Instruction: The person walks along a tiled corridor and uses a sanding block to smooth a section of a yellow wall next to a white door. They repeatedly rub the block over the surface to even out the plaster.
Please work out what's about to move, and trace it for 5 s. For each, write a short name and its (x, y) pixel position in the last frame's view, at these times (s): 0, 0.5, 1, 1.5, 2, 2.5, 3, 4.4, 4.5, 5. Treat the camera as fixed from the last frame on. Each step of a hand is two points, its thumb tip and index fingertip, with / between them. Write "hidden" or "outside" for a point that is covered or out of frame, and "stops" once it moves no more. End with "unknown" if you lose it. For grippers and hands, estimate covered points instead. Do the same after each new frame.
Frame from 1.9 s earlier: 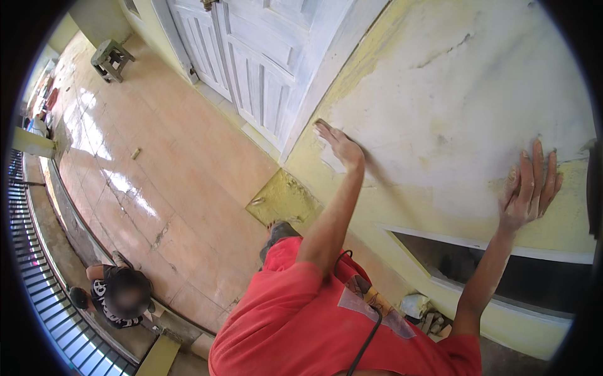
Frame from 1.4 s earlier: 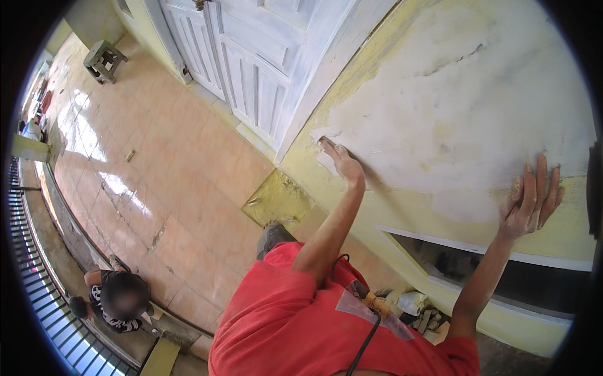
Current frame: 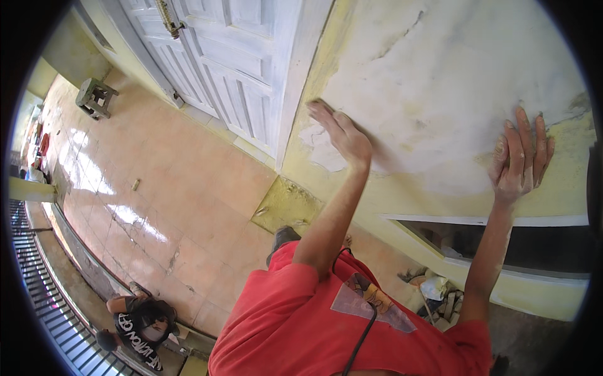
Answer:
small tan sanding pad: (318, 104) (323, 102) (331, 114) (329, 81) (344, 90) (362, 109) (368, 86) (361, 154) (357, 147) (366, 151)
left hand: (344, 120)/(321, 109) (336, 107)/(312, 94) (350, 124)/(324, 111) (353, 96)/(324, 78) (368, 114)/(345, 86) (380, 125)/(362, 98) (389, 123)/(371, 95) (373, 160)/(352, 145) (366, 155)/(346, 141) (373, 154)/(352, 143)
right hand: (506, 140)/(508, 127) (509, 139)/(509, 129) (505, 136)/(507, 125) (505, 140)/(509, 131) (502, 136)/(505, 126) (505, 137)/(504, 128) (501, 139)/(502, 130) (527, 211)/(533, 197) (526, 212)/(532, 196) (525, 216)/(532, 196)

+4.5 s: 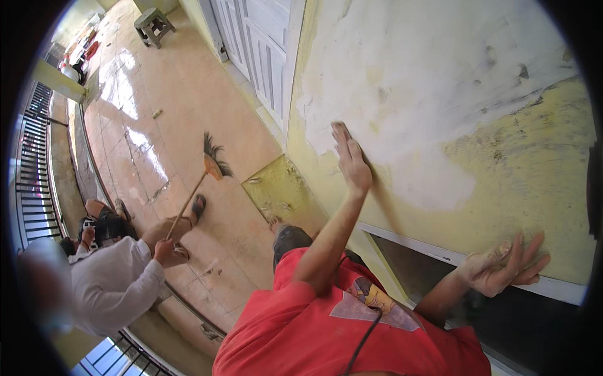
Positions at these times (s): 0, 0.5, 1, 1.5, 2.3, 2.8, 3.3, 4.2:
small tan sanding pad: (340, 128) (349, 136) (329, 111) (330, 113) (355, 125) (340, 125) (320, 130) (340, 127)
left hand: (345, 136)/(332, 120) (353, 140)/(339, 124) (348, 129)/(333, 114) (347, 127)/(333, 113) (361, 136)/(344, 117) (350, 136)/(335, 121) (338, 138)/(328, 130) (358, 140)/(342, 125)

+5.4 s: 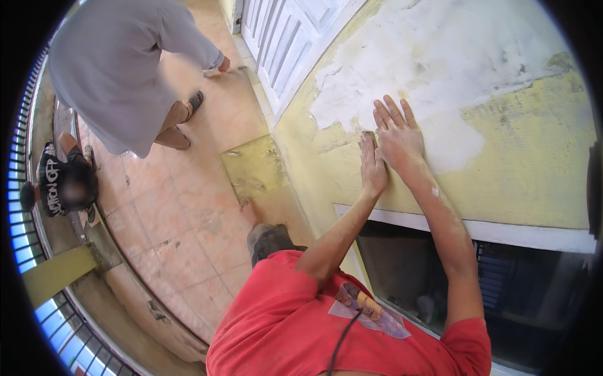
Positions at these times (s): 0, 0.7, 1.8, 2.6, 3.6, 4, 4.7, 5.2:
small tan sanding pad: (368, 137) (363, 134) (334, 125) (341, 112) (349, 106) (374, 126) (353, 110) (379, 121)
left hand: (370, 140)/(359, 127) (367, 136)/(355, 123) (348, 129)/(336, 124) (360, 123)/(347, 111) (370, 122)/(352, 106) (376, 130)/(364, 112) (362, 118)/(348, 108) (382, 122)/(367, 103)
right hand: (380, 129)/(376, 108) (373, 130)/(369, 113) (364, 123)/(361, 109) (372, 123)/(366, 104) (377, 125)/(373, 99) (389, 135)/(388, 104) (388, 128)/(387, 100) (398, 126)/(390, 98)

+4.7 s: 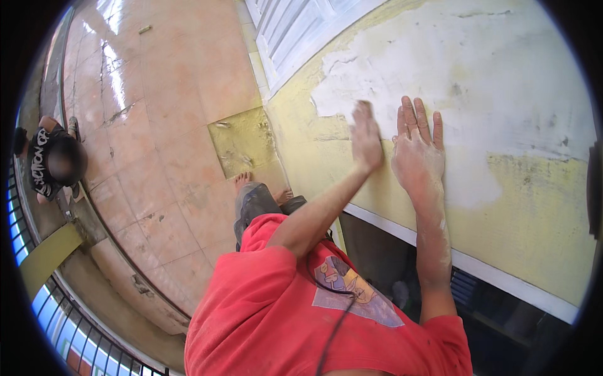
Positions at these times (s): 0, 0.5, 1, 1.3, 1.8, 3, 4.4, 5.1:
small tan sanding pad: (364, 107) (389, 125) (373, 88) (360, 82) (380, 121) (337, 112) (383, 74) (382, 84)
left hand: (372, 118)/(358, 103) (392, 128)/(381, 104) (388, 109)/(371, 87) (378, 100)/(362, 81) (387, 137)/(376, 114) (355, 120)/(343, 107) (385, 85)/(373, 63) (385, 102)/(386, 76)

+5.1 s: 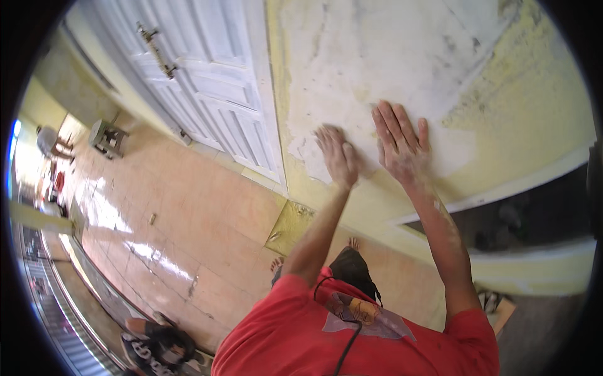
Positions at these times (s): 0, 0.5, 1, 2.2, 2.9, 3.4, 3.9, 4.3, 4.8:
small tan sanding pad: (331, 132) (335, 119) (335, 112) (352, 105) (339, 144) (315, 123) (316, 124) (328, 141) (325, 143)
left hand: (346, 140)/(326, 122) (340, 137)/(334, 116) (339, 127)/(337, 106) (349, 116)/(358, 96) (332, 146)/(339, 134) (314, 134)/(317, 123) (319, 139)/(322, 126) (329, 154)/(333, 146) (261, 193)/(255, 187)
right hand: (384, 133)/(377, 108) (375, 127)/(368, 104) (375, 124)/(373, 101) (367, 139)/(380, 128) (370, 137)/(383, 126) (365, 135)/(380, 124) (361, 136)/(375, 126) (346, 145)/(338, 137) (340, 145)/(336, 136)

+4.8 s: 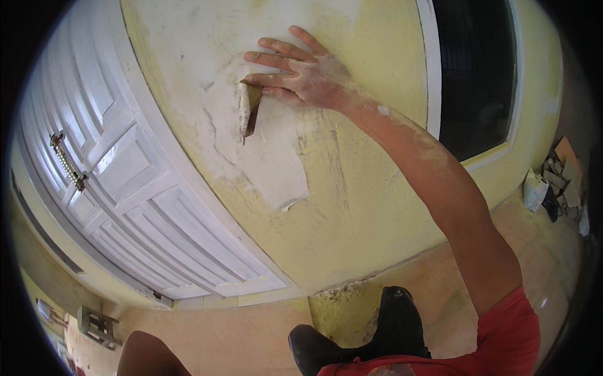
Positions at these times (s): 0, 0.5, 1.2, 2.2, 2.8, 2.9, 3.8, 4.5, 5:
small tan sanding pad: (250, 108) (256, 110) (255, 111) (253, 99) (247, 95) (251, 95) (266, 167) (293, 200) (296, 205)
left hand: (116, 84)/(103, 50) (115, 80)/(105, 50) (106, 97)/(93, 74) (268, 117)/(250, 86) (235, 117)/(248, 93) (236, 115)/(246, 91) (270, 173)/(251, 152) (304, 216)/(289, 200) (297, 209)/(277, 195)
right hand: (268, 95)/(252, 83) (277, 89)/(256, 75) (274, 93)/(256, 84) (271, 92)/(252, 85) (276, 95)/(255, 88) (276, 93)/(255, 86) (285, 79)/(258, 69) (289, 74)/(263, 65) (285, 73)/(260, 66)

